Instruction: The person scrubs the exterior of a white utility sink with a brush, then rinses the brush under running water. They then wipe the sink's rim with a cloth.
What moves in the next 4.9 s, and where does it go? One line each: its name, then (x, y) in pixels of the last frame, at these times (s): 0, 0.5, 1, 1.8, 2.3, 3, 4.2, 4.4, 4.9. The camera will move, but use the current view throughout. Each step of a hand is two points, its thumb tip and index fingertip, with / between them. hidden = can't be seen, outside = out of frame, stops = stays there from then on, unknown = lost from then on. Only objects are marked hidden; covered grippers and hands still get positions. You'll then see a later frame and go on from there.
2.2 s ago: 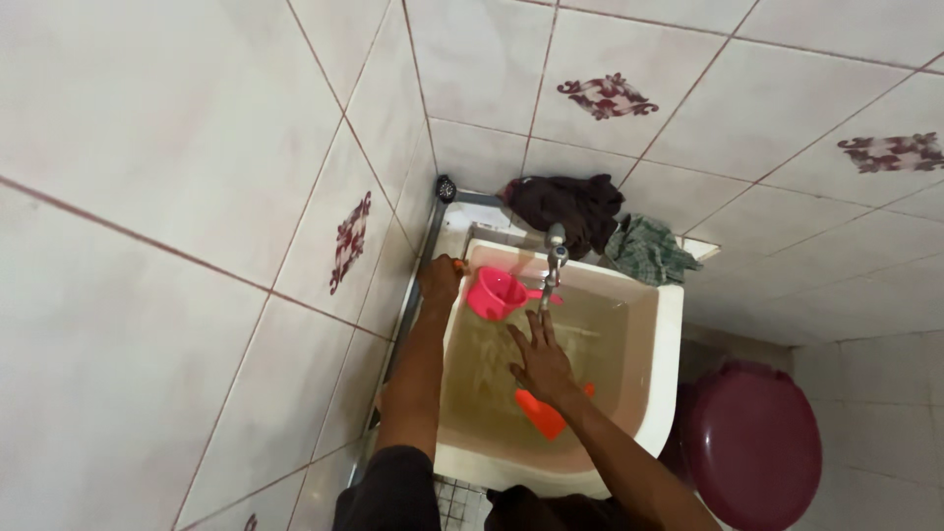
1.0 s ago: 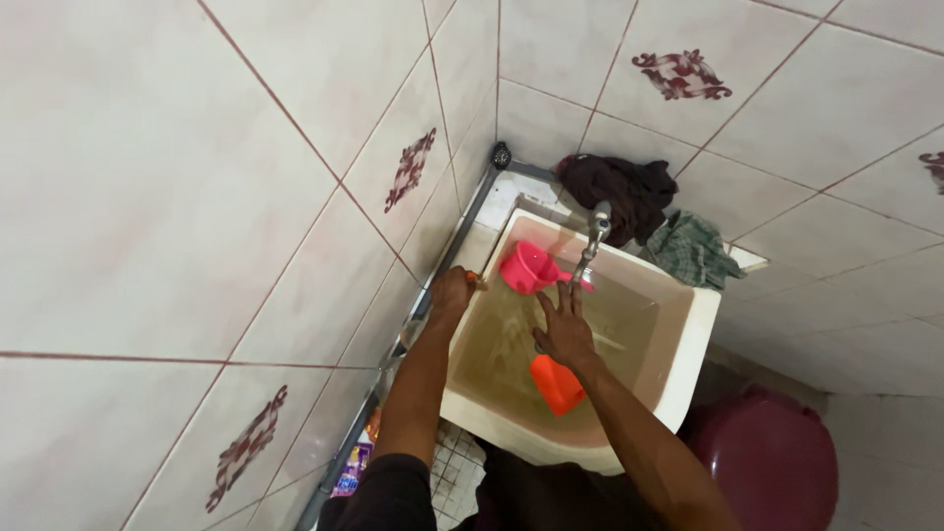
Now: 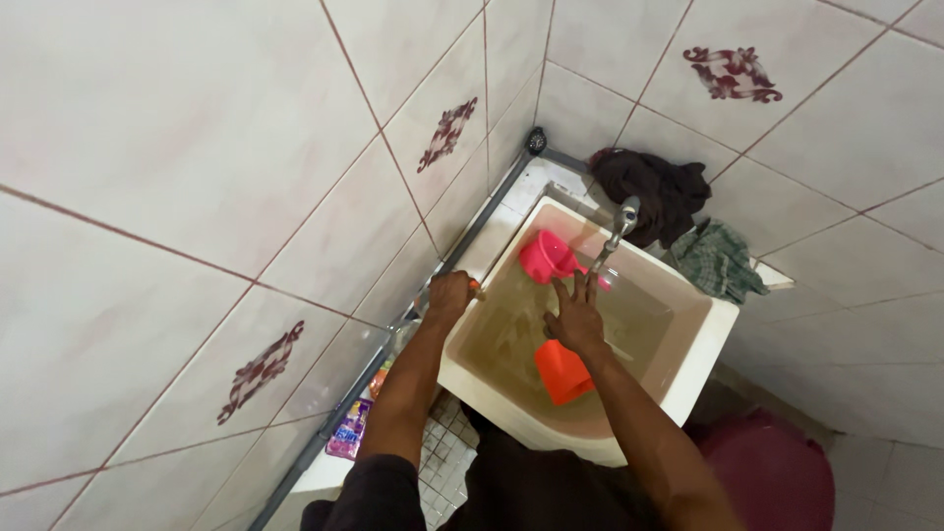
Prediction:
paintbrush with orange-tipped wooden handle: (472, 286) (468, 292) (473, 287) (484, 278) (477, 291) (471, 309) (472, 337) (478, 347) (585, 399)
left hand: (476, 293)/(470, 288) (467, 296)/(465, 295) (466, 303)/(463, 293) (487, 283)/(486, 283) (480, 297)/(477, 292) (466, 317)/(458, 320) (474, 343)/(460, 341) (483, 355)/(464, 355) (568, 399)/(567, 397)
right hand: (544, 318)/(556, 277) (545, 317)/(557, 277) (546, 318)/(557, 278) (547, 319)/(559, 277) (547, 317)/(558, 277) (537, 316)/(557, 277) (534, 365)/(546, 323) (523, 386)/(535, 348) (598, 428)/(604, 415)

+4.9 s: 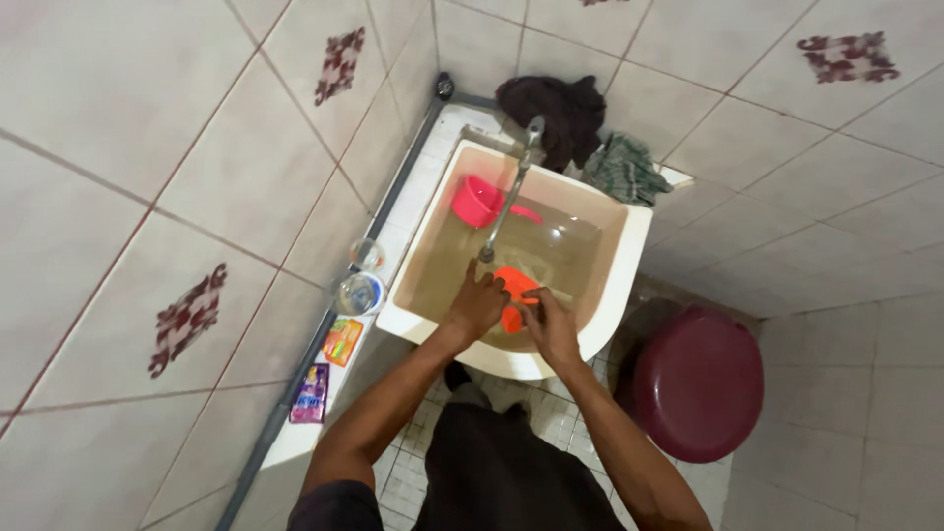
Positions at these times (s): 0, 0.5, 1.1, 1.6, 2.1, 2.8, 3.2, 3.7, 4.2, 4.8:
paintbrush with orange-tipped wooden handle: (516, 299) (505, 264) (297, 302) (313, 304) (313, 303) (340, 311) stops
green checkered cloth: (625, 170) (625, 170) (625, 170) (625, 170) (625, 170) (625, 170) (625, 170) (636, 157) (687, 161) (639, 270)
left hand: (499, 301)/(499, 301) (500, 278)/(500, 272) (304, 302)/(306, 300) (314, 302)/(311, 313) (321, 295)/(312, 306) (344, 302)/(310, 325) (476, 271)/(449, 285) (556, 284)/(524, 297) (625, 254)/(590, 237) (606, 275)/(598, 246)
right hand: (522, 308)/(526, 297) (566, 298)/(565, 289) (413, 295)/(399, 274) (398, 299)/(387, 278) (408, 302)/(398, 280) (497, 262)/(505, 270) (621, 187)/(630, 183) (636, 174)/(634, 169) (704, 185)/(694, 173) (722, 296)/(701, 283)

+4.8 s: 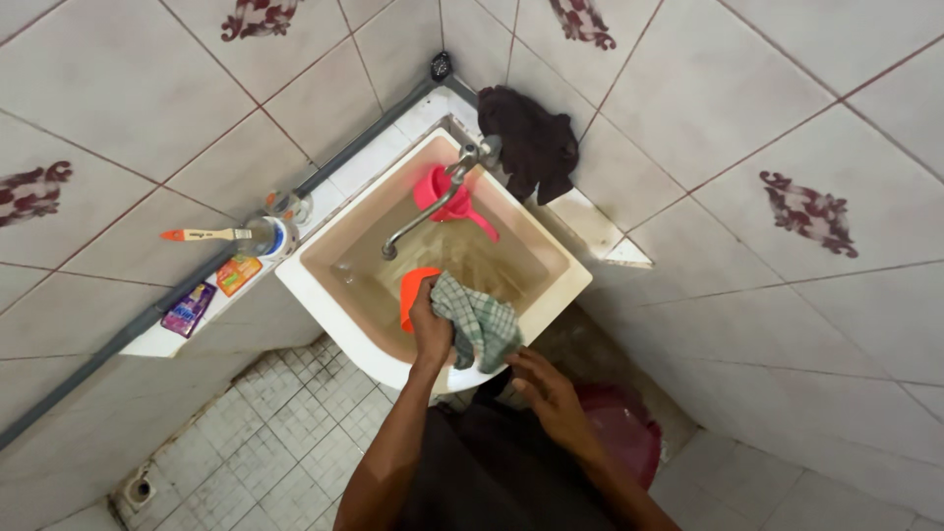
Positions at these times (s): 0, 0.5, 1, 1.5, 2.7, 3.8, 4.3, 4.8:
green checkered cloth: (476, 320) (422, 367) (443, 400) (537, 284) (534, 256) (549, 246) (547, 278) (559, 279)
left hand: (440, 309)/(443, 278) (395, 374)/(391, 342) (440, 434)/(445, 411) (393, 339)/(344, 333) (361, 330)/(315, 327) stops
right hand: (517, 383)/(510, 360) (405, 446)/(443, 383) (454, 418)/(460, 391) (543, 293)/(559, 270) (537, 239)/(547, 242) (555, 246)/(564, 230) (553, 295)/(561, 278) (570, 284)/(568, 271)

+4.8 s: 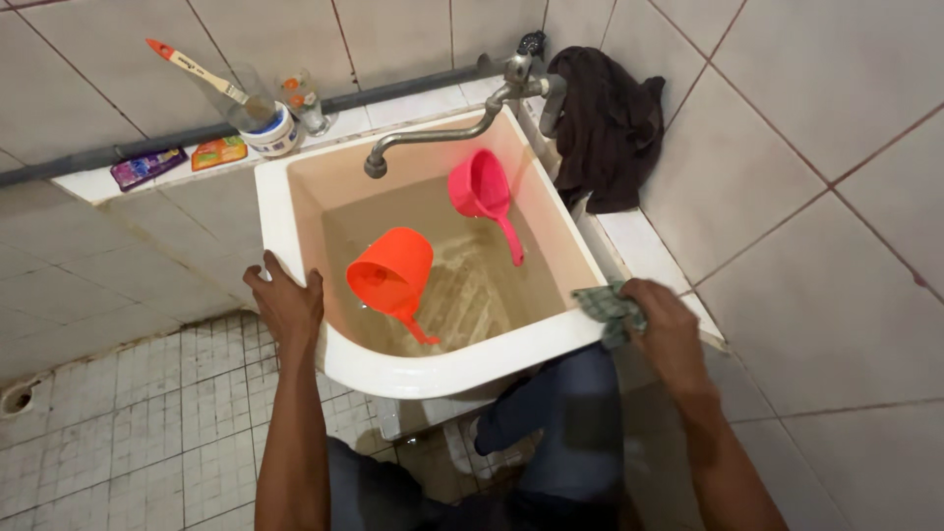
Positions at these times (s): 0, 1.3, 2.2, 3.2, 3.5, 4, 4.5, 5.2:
green checkered cloth: (612, 310) (608, 320) (573, 337) (558, 318) (598, 298) (515, 343) (586, 306) (559, 337)
left hand: (316, 272)/(265, 253) (529, 339)/(523, 310) (523, 339)/(518, 317) (494, 329)/(485, 312) (495, 326)/(487, 314) (480, 328)/(468, 292) (479, 324)/(469, 296) (493, 338)/(489, 319)
right hand: (627, 322)/(629, 296) (609, 332)/(606, 309) (574, 346)/(577, 331) (558, 324)/(561, 314) (595, 303)/(602, 294) (504, 354)/(508, 340) (583, 312)/(591, 299) (539, 338)/(554, 327)

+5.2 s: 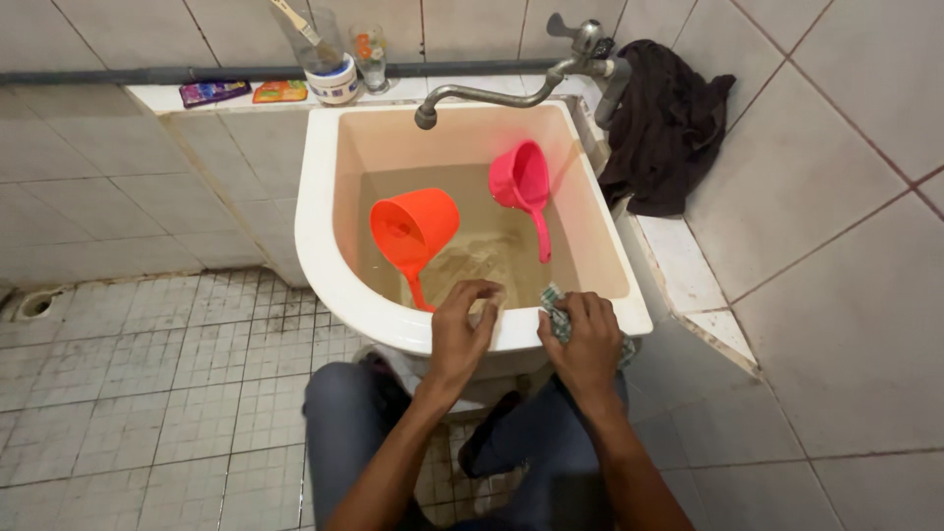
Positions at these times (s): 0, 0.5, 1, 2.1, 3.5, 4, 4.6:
green checkered cloth: (563, 317) (612, 293) (577, 312) (556, 322) (467, 340) (487, 325) (470, 323)
right hand: (543, 315)/(560, 306) (604, 298)/(617, 291) (565, 315)/(579, 305) (523, 346)/(518, 315) (539, 298)/(541, 301) (543, 290)/(531, 295) (547, 285)/(531, 301)

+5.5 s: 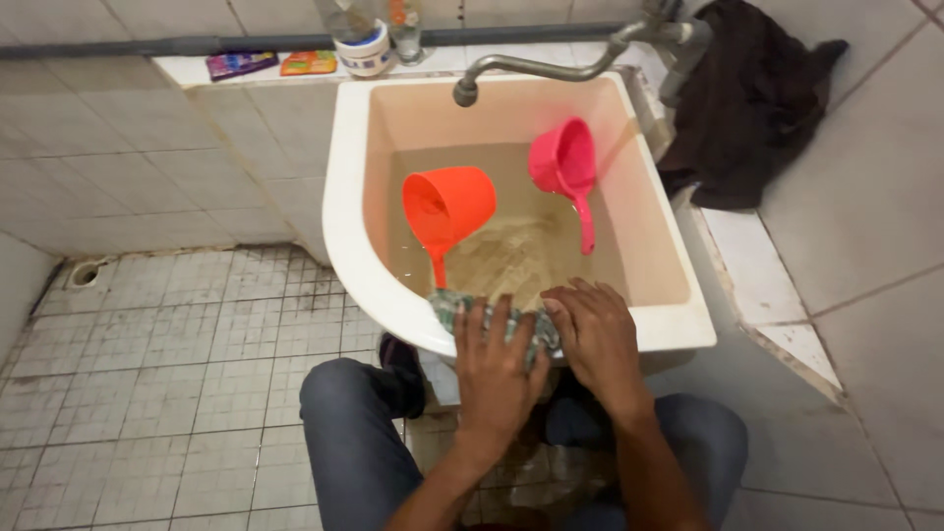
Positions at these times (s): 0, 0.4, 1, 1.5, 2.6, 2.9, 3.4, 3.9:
green checkered cloth: (494, 320) (431, 309) (360, 255) (373, 288) (341, 188) (343, 217) (341, 161) (356, 121)
left hand: (536, 347)/(524, 313) (462, 338)/(459, 309) (399, 270)/(378, 239) (404, 305)/(391, 273) (368, 200)/(352, 171) (366, 229)/(350, 195) (365, 175)/(344, 141) (379, 132)/(359, 100)
right hand: (553, 301)/(552, 297) (546, 306)/(554, 313) (540, 303)/(553, 314) (536, 300)/(549, 307) (414, 356)/(424, 284) stops

